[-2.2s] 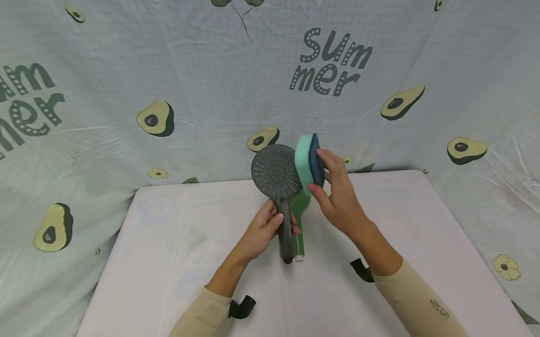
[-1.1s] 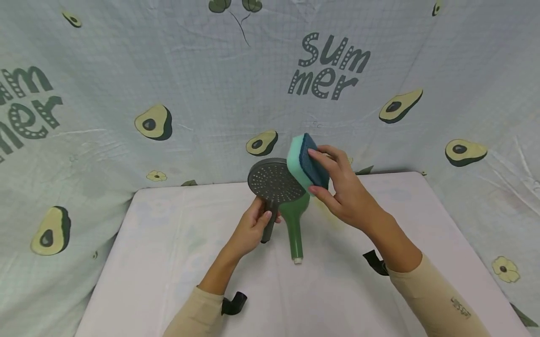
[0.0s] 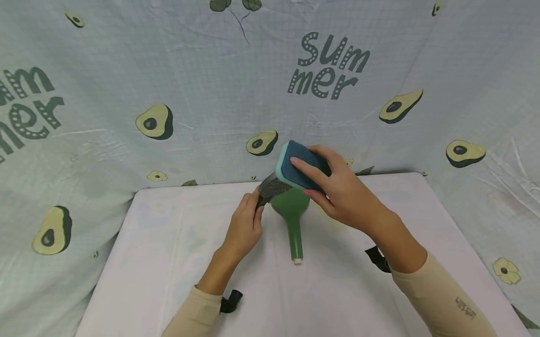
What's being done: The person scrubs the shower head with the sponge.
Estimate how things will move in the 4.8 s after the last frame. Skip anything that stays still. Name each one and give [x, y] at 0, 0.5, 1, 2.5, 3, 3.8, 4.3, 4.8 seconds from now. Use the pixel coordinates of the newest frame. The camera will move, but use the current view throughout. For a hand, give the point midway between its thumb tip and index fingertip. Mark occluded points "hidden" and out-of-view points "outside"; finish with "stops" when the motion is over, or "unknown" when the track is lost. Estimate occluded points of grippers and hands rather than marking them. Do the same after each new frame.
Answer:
gray shower head: [272, 187] [273, 192] [277, 201] [266, 188] [266, 194] [272, 189] [277, 182] [275, 176]
blue and mint green sponge: [302, 168] [303, 170] [298, 177] [309, 191] [315, 203] [306, 192] [303, 186] [298, 219]
left hand: [260, 196] [265, 202] [276, 203] [262, 194] [259, 194] [264, 189] [267, 179] [265, 173]
right hand: [295, 179] [297, 182] [292, 189] [302, 203] [307, 213] [300, 202] [297, 196] [292, 229]

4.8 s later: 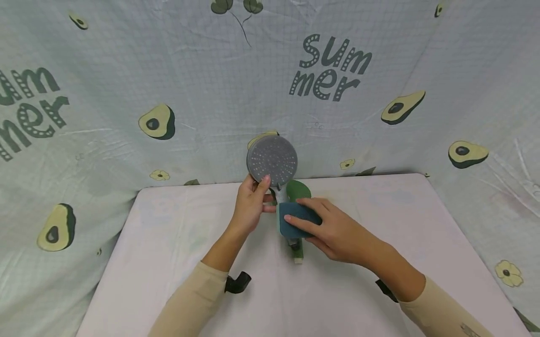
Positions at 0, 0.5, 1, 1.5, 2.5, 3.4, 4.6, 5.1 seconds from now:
gray shower head: [276, 177] [271, 173] [274, 174] [278, 174] [275, 171] [261, 172] [260, 169] [266, 170]
blue and mint green sponge: [298, 221] [298, 224] [300, 200] [306, 191] [292, 203] [299, 234] [290, 228] [282, 204]
left hand: [266, 174] [262, 171] [266, 172] [267, 172] [263, 169] [248, 168] [249, 166] [256, 168]
right hand: [292, 231] [292, 233] [294, 209] [298, 199] [287, 213] [296, 242] [289, 236] [280, 214]

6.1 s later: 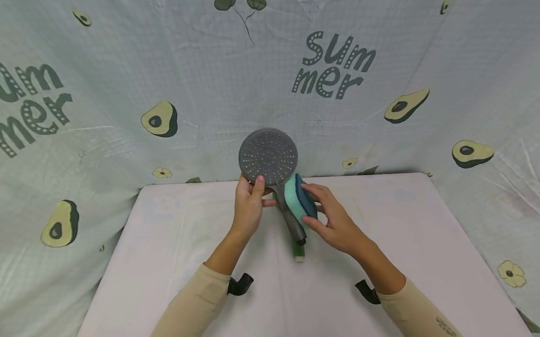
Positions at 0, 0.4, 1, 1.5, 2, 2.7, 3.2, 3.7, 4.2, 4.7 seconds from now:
gray shower head: [274, 175] [266, 172] [267, 175] [266, 181] [269, 180] [290, 189] [280, 171] [277, 183] [277, 176] [274, 164]
blue and mint green sponge: [300, 200] [307, 223] [325, 220] [323, 220] [323, 219] [317, 178] [299, 192] [290, 255] [293, 203] [294, 183]
left hand: [260, 172] [253, 167] [249, 163] [261, 173] [270, 179] [280, 185] [275, 185] [264, 177] [265, 178] [268, 175]
right hand: [298, 203] [306, 226] [325, 225] [323, 223] [322, 224] [312, 186] [295, 203] [286, 258] [289, 211] [290, 193]

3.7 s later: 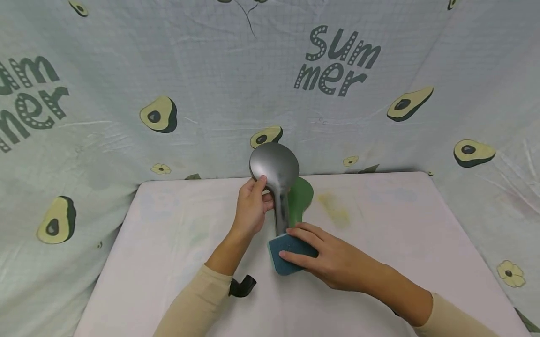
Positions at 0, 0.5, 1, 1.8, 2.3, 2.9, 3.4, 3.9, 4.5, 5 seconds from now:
gray shower head: [278, 181] [279, 174] [275, 162] [274, 173] [274, 167] [271, 171] [274, 168] [272, 171] [264, 165] [268, 171]
blue and mint green sponge: [291, 254] [295, 201] [295, 181] [296, 228] [291, 191] [290, 242] [294, 194] [299, 202] [314, 228] [286, 245]
left hand: [265, 174] [266, 175] [269, 173] [260, 166] [269, 174] [260, 166] [261, 169] [256, 165] [247, 158] [254, 163]
right hand: [287, 257] [290, 209] [292, 191] [289, 234] [288, 200] [291, 250] [291, 199] [298, 200] [313, 237] [284, 256]

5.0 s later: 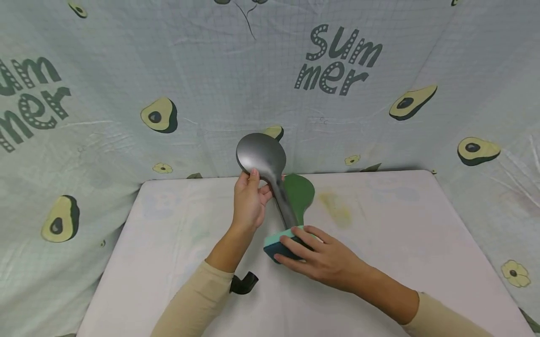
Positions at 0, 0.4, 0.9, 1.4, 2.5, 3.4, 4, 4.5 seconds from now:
gray shower head: [267, 171] [268, 172] [268, 175] [263, 176] [259, 184] [247, 205] [250, 212] [245, 211]
blue and mint green sponge: [285, 245] [304, 245] [291, 250] [296, 239] [292, 251] [350, 209] [361, 201] [363, 199]
left hand: [254, 164] [252, 163] [253, 165] [247, 167] [242, 172] [233, 194] [238, 203] [233, 203]
right hand: [283, 256] [303, 250] [287, 257] [293, 247] [291, 259] [344, 218] [355, 208] [358, 205]

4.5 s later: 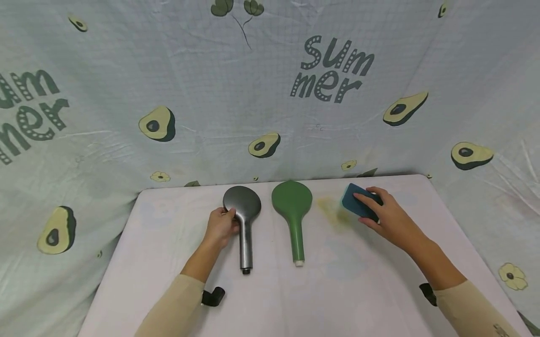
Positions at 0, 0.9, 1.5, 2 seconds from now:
blue and mint green sponge: [360, 203] [370, 197] [376, 198] [377, 201]
left hand: [231, 209] [219, 208] stops
right hand: [355, 209] [364, 200] [373, 199] [374, 203]

